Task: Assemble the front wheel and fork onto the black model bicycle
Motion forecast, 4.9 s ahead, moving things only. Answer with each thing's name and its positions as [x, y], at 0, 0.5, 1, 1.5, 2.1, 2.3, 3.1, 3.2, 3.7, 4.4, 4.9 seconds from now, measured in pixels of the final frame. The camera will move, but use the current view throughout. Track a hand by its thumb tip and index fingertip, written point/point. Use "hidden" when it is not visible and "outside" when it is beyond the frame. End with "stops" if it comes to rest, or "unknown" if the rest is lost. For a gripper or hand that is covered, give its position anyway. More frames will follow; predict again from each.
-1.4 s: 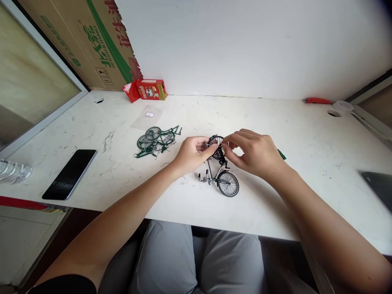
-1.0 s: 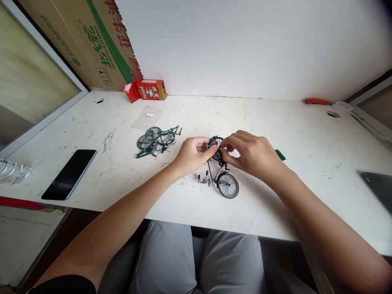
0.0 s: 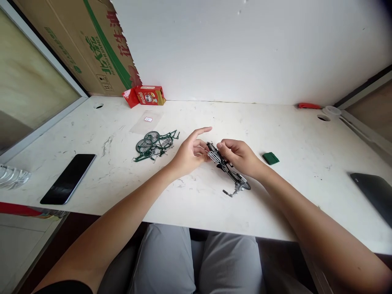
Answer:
black model bicycle: [228, 169] [232, 165] [225, 158] [217, 152] [214, 150] [214, 151] [217, 165] [216, 166] [217, 167] [221, 170] [220, 167]
left hand: [216, 157]/[211, 128] [219, 155]/[211, 151] [213, 148]/[207, 137] [208, 141]/[209, 139] [206, 136]/[209, 138] [206, 136]/[209, 138] [214, 144]/[213, 147] [214, 144]/[214, 147] [215, 146]/[215, 148] [217, 150]/[216, 150] [213, 145]/[211, 142]
right hand: [218, 144]/[228, 156] [219, 142]/[222, 156] [223, 139]/[226, 152] [274, 115]/[252, 124] [217, 148]/[216, 149] [218, 147]/[217, 149] [222, 144]/[219, 142] [221, 145]/[219, 142] [219, 147]/[216, 145] [219, 148]/[214, 146] [215, 148]/[211, 148]

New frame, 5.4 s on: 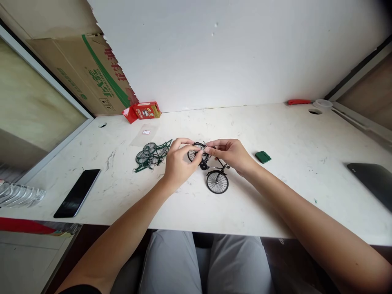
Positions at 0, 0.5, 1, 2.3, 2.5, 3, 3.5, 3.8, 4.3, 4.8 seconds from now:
black model bicycle: [210, 167] [208, 167] [207, 168] [204, 169] [205, 169] [206, 170] [204, 167] [204, 163] [201, 160] [195, 166]
left hand: [201, 152]/[202, 150] [199, 150]/[199, 149] [199, 150]/[199, 149] [201, 150]/[198, 151] [201, 150]/[198, 153] [201, 151]/[197, 155] [202, 150]/[192, 138] [201, 150]/[201, 146] [196, 147]/[196, 144] [194, 149]/[197, 147]
right hand: [204, 150]/[205, 147] [205, 148]/[205, 148] [204, 149]/[204, 149] [203, 151]/[204, 149] [204, 150]/[205, 149] [204, 151]/[205, 150] [205, 147]/[206, 146] [207, 145]/[207, 142] [221, 132]/[215, 137] [207, 159]/[204, 157]

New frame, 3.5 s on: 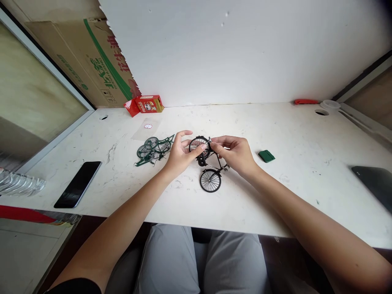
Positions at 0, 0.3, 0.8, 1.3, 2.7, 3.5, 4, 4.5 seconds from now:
black model bicycle: [208, 163] [207, 160] [205, 156] [198, 162] stops
left hand: [206, 146]/[196, 133] [205, 146]/[205, 142] [200, 143]/[200, 140] [198, 145]/[200, 143] [204, 152]/[208, 148] [204, 152]/[209, 147] [207, 152]/[208, 145] [208, 157]/[208, 146]
right hand: [210, 143]/[210, 143] [211, 141]/[211, 139] [226, 128]/[220, 134] [210, 156]/[206, 154] [217, 146]/[211, 143] [221, 139]/[218, 139] [223, 136]/[222, 138] [221, 136]/[223, 139]

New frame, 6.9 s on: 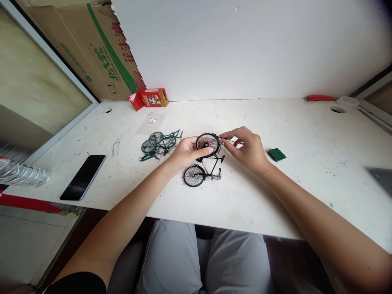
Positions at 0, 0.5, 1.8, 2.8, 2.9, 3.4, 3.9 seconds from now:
small black fork piece: [224, 138] [226, 134] [225, 142] [218, 146] stops
left hand: [215, 150]/[216, 141] [216, 151]/[213, 135] [217, 157]/[218, 139] [219, 157]/[221, 148] [219, 155]/[221, 148] [216, 149]/[219, 146] [217, 148]/[219, 148]
right hand: [222, 140]/[220, 138] [226, 134]/[227, 134] [230, 139]/[222, 141] [233, 142]/[218, 149] stops

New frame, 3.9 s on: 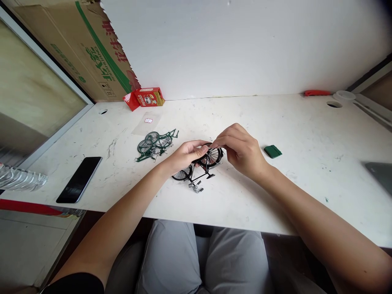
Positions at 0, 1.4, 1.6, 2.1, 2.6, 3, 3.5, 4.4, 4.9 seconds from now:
black model bicycle: [198, 167] [199, 162] [198, 161] [199, 162] [198, 166] [200, 165] [192, 154] [201, 154] [200, 156]
small black fork piece: [210, 146] [211, 138] [211, 137] [212, 139] [211, 144] [215, 143] [198, 128] [205, 130] [204, 130]
left hand: [211, 147]/[214, 147] [205, 140]/[209, 139] [204, 139]/[208, 137] [205, 140]/[212, 145] [210, 144]/[212, 151] [210, 145]/[212, 152] [195, 132]/[197, 138] [203, 132]/[206, 137] [204, 134]/[206, 138]
right hand: [225, 142]/[211, 149] [212, 144]/[213, 145] [213, 144]/[213, 145] [214, 144]/[215, 145] [213, 140]/[213, 142] [226, 127]/[217, 137] [229, 134]/[227, 138] [228, 137]/[228, 142] [234, 129]/[227, 132]

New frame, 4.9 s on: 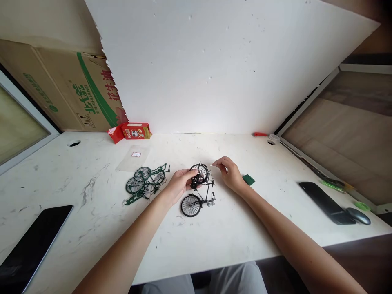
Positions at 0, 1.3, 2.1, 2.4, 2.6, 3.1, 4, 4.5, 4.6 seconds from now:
black model bicycle: [198, 191] [197, 191] [198, 190] [201, 191] [204, 193] stops
small black fork piece: [199, 167] [198, 168] [200, 169] [202, 168] [206, 169] [207, 170] stops
left hand: [200, 171]/[200, 173] [195, 167]/[199, 172] [203, 173]/[204, 175] [205, 174]/[206, 175] [206, 176]/[208, 176] [208, 173]/[210, 178] stops
right hand: [220, 164]/[214, 166] [220, 160]/[219, 162] [214, 170]/[213, 169] [211, 173]/[211, 171] [211, 174]/[211, 172] [211, 175]/[210, 175] [215, 169]/[210, 166] stops

